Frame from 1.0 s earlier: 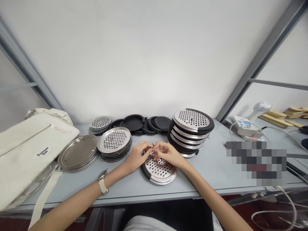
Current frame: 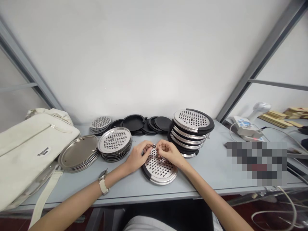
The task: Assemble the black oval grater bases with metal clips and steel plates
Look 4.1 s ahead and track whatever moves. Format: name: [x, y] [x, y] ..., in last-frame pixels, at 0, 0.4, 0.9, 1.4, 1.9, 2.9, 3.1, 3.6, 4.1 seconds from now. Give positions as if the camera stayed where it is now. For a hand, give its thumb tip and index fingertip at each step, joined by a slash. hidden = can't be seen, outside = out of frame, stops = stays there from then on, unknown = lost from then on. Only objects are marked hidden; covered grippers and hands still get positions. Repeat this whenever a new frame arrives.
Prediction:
left hand: [151, 148]/[154, 147] [151, 148]/[152, 150] [151, 149]/[152, 150] [150, 151]/[152, 152] [151, 151]/[154, 153] [151, 151]/[155, 152] [151, 152]/[156, 153] [151, 150]/[154, 151] [152, 152]/[155, 153]

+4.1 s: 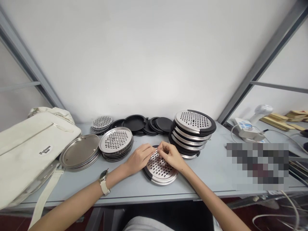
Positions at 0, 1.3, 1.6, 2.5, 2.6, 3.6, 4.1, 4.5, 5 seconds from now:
left hand: [153, 153]/[157, 153] [153, 152]/[156, 153] [152, 151]/[155, 152] [152, 150]/[155, 151] [152, 150]/[155, 151] [154, 156]/[159, 157] [152, 151]/[154, 150] [150, 149]/[153, 149] [150, 149]/[153, 148]

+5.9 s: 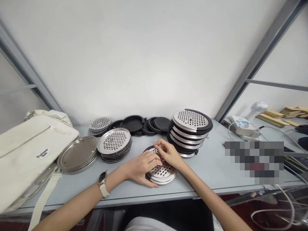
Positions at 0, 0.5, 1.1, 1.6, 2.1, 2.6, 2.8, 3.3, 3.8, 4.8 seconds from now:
black grater base with perforated steel plate: [159, 165] [160, 159] [156, 156] [151, 148] [149, 149] [151, 150] [152, 152] [152, 158] [152, 160] [150, 163]
small metal wire clip: [154, 144] [157, 142] [160, 142] [163, 136] [164, 136] [166, 137] [165, 138] [161, 141] [158, 144] [158, 150]
left hand: [158, 187]/[162, 167] [160, 178]/[158, 162] [149, 162]/[148, 153] [140, 142]/[141, 140] [141, 141]/[140, 139] [143, 142]/[141, 135] [144, 143]/[143, 136] [146, 147]/[146, 142] [154, 157]/[154, 146] [155, 159]/[154, 149]
right hand: [156, 146]/[156, 149] [157, 143]/[159, 147] [160, 141]/[160, 146] [164, 138]/[164, 143] [165, 139]/[164, 143] [168, 139]/[166, 138] [168, 140]/[165, 138] [165, 143]/[160, 142] [162, 145]/[159, 147] [165, 155]/[158, 156]

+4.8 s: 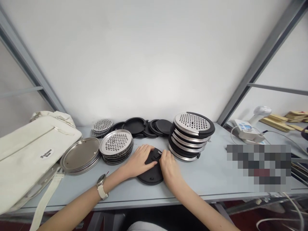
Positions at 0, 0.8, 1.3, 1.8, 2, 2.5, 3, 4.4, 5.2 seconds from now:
small metal wire clip: [160, 153] [160, 153] [156, 153] [157, 154] [156, 154] [153, 151] [154, 153] [165, 158] [164, 156]
left hand: [156, 161]/[156, 152] [156, 163]/[158, 157] [154, 154]/[155, 155] [155, 153]/[154, 154] [155, 152]/[153, 153] [151, 149]/[151, 148] [153, 150]/[153, 152] [162, 163]/[158, 163] [161, 162]/[161, 157]
right hand: [167, 158]/[159, 159] [165, 153]/[162, 156] [160, 156]/[155, 154] [162, 153]/[157, 152] [160, 152]/[159, 153] [159, 153]/[155, 153] [158, 151]/[156, 153] [167, 157]/[168, 159] [168, 158]/[166, 160]

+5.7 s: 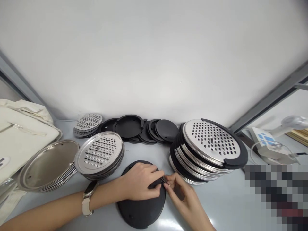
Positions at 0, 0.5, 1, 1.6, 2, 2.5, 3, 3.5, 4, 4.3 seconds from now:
left hand: [158, 186]/[158, 181] [159, 185]/[162, 180] [158, 186]/[160, 181] [160, 186]/[163, 181] stops
right hand: [166, 185]/[166, 187] [167, 187]/[168, 189] [167, 185]/[169, 189] [166, 187]/[171, 198] [167, 187]/[169, 197] [167, 187]/[171, 199] [167, 188]/[170, 199] [166, 188]/[165, 196] [166, 188]/[171, 198] [166, 188]/[170, 198]

